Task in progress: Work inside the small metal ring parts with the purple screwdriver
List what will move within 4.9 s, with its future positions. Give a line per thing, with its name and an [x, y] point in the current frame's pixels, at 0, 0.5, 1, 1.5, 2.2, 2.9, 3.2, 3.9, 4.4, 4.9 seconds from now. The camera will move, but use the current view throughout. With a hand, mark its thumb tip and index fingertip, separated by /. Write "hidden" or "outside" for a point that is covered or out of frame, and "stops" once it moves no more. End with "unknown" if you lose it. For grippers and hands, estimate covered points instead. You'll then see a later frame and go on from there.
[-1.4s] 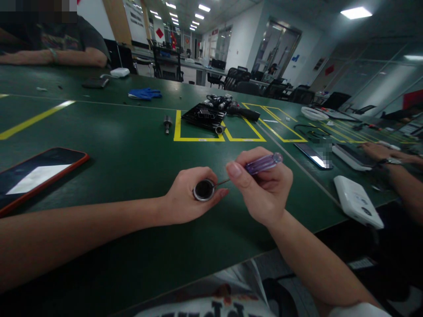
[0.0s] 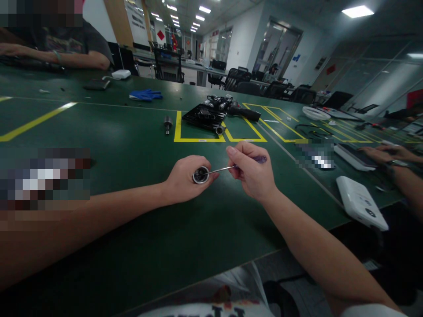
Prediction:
purple screwdriver: [241, 165] [240, 168] [239, 166] [240, 166] [242, 164] [242, 174] [242, 175] [240, 169] [241, 168] [240, 165]
right hand: [227, 149]/[235, 169] [226, 152]/[233, 172] [229, 148]/[235, 168] [226, 150]/[233, 169] [233, 146]/[237, 167] [228, 157]/[237, 180] [226, 159]/[237, 182] [229, 150]/[236, 172] [232, 149]/[235, 169] [231, 147]/[237, 163]

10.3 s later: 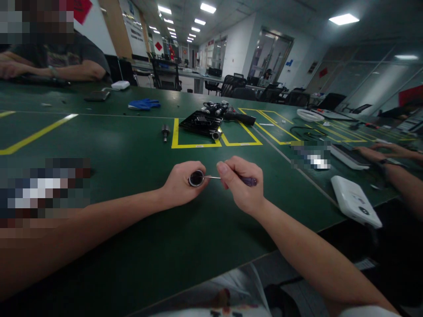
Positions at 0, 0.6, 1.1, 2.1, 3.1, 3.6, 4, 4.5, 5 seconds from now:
purple screwdriver: [233, 180] [234, 177] [235, 176] [233, 172] [234, 170] [239, 167] [238, 167] [238, 167] [233, 172]
right hand: [219, 168]/[226, 186] [223, 162]/[228, 181] [222, 162]/[229, 181] [220, 157]/[227, 176] [224, 154]/[230, 172] [230, 151]/[236, 170] [230, 151]/[235, 168] [228, 151]/[233, 169] [222, 158]/[228, 174]

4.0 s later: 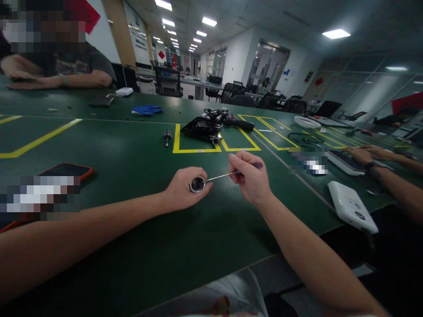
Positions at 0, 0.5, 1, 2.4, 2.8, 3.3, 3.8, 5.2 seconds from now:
purple screwdriver: [238, 172] [237, 171] [233, 176] [264, 150] [264, 151] [264, 150] [258, 138] [278, 144]
cylindrical metal ring part: [197, 184] [197, 185] [197, 185] hidden hidden hidden hidden [180, 134]
left hand: [211, 185]/[205, 186] [211, 185]/[204, 186] [213, 186]/[203, 186] [191, 128]/[180, 127] [191, 134]/[178, 131] [189, 112]/[202, 118] [200, 112]/[213, 118] [228, 128]/[246, 136]
right hand: [230, 156]/[234, 172] [228, 156]/[233, 174] [222, 163]/[228, 178] [268, 133]/[268, 149] [267, 133]/[267, 149] [268, 134]/[268, 148] [265, 136]/[265, 138] [292, 128]/[277, 116]

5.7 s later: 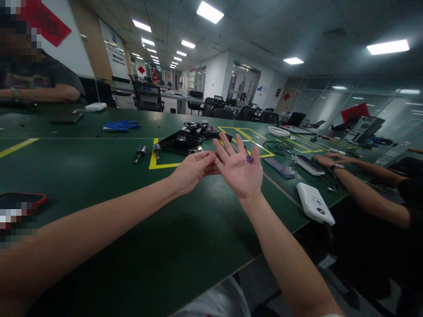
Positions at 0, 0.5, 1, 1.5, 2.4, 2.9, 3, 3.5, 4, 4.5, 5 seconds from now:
purple screwdriver: [246, 158] [223, 160] [227, 162] [227, 160] [201, 161] [199, 176] [197, 180] [190, 189] [189, 196] [190, 189] [190, 184]
cylindrical metal ring part: [194, 153] [194, 153] [192, 158] [190, 162] [170, 187] [168, 197] [167, 199] [164, 208] stops
left hand: [218, 156]/[221, 157] [209, 157]/[209, 169] [203, 159]/[197, 152] [196, 168]/[191, 162] [182, 197]/[179, 189] [183, 207]/[182, 199] [184, 210]/[183, 200] [181, 214]/[179, 210] [181, 213]/[176, 213] stops
right hand: [255, 145]/[240, 133] [237, 150]/[224, 142] [235, 155]/[229, 160] [225, 155]/[221, 157] [214, 151]/[208, 153] [207, 169]/[205, 172] [203, 179]/[202, 179] [196, 185]/[193, 186] [192, 198]/[191, 198] [197, 187]/[194, 186] [197, 175]/[195, 178]

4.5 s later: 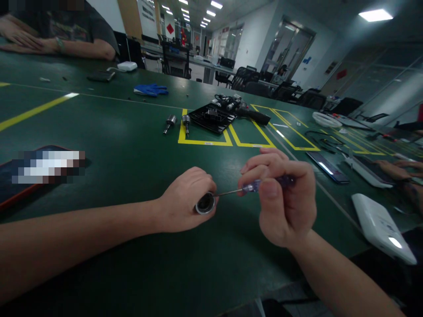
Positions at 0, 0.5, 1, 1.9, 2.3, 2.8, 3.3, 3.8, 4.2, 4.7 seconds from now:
purple screwdriver: [251, 187] [244, 176] [248, 181] [247, 177] [254, 184] [248, 176] [251, 185] [252, 188] [253, 189] [250, 182]
right hand: [262, 186]/[262, 185] [257, 165]/[252, 168] [263, 175]/[260, 173] [263, 168]/[260, 168] [268, 181]/[265, 180] [263, 167]/[260, 168] [269, 179]/[267, 178] [265, 185]/[262, 185] [265, 187]/[262, 184] [262, 180]/[261, 177]

